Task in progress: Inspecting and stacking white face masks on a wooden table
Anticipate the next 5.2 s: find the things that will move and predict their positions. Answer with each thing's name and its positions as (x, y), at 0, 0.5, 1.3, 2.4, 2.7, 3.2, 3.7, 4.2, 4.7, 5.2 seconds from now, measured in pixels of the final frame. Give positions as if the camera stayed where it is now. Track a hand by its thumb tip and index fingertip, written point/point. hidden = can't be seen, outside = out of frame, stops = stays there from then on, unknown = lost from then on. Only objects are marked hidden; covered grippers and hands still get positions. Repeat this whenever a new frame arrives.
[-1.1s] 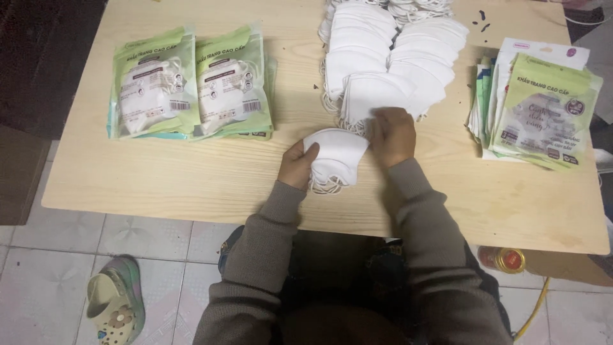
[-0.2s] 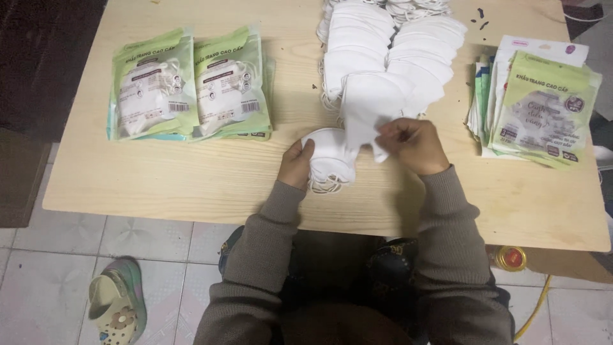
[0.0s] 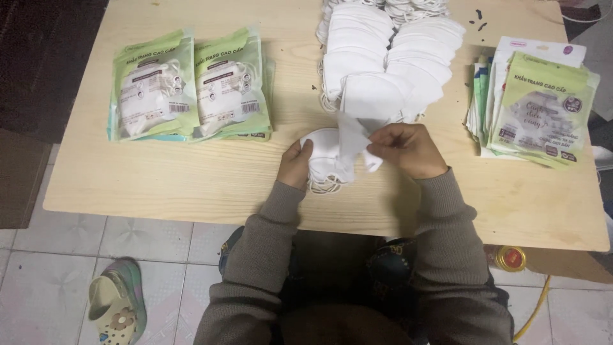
white face mask: (357, 143) (332, 154) (336, 156) hidden hidden hidden hidden hidden hidden hidden
white face mask: hidden (374, 98) (375, 101) (353, 138) (341, 149) (338, 155) (337, 154) hidden hidden hidden
white face mask: hidden hidden hidden (374, 94) (374, 94) (372, 98) (382, 97) (337, 153) stops
left hand: (309, 138)/(313, 135) (315, 139)/(318, 135) (315, 141)/(318, 136) (310, 137)/(314, 135) (306, 133)/(315, 133) (317, 144)/(320, 136) (318, 141)/(319, 134) (322, 140)/(318, 132) (326, 149)/(327, 134) (322, 146)/(320, 131)
right hand: (365, 149)/(365, 140) (337, 161)/(337, 153) (401, 98)/(406, 96) (382, 119)/(382, 114) (365, 129)/(364, 125) (378, 116)/(396, 93) (407, 98)/(409, 96) (351, 141)/(354, 138) (385, 105)/(399, 79) (400, 84)/(407, 82)

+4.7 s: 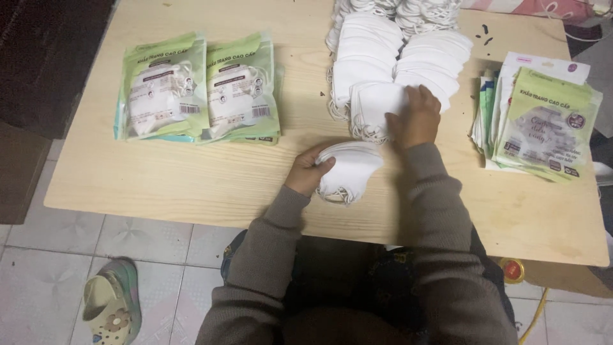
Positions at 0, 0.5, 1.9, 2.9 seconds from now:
stack of white face masks: (347, 171) (345, 167) (364, 171) (357, 181)
left hand: (335, 157)/(335, 142) (331, 153)/(329, 139) (319, 164)/(343, 153) (347, 173)/(351, 162)
right hand: (394, 115)/(409, 90) (411, 95)/(418, 93) (368, 188)/(371, 174) (372, 173)/(371, 174)

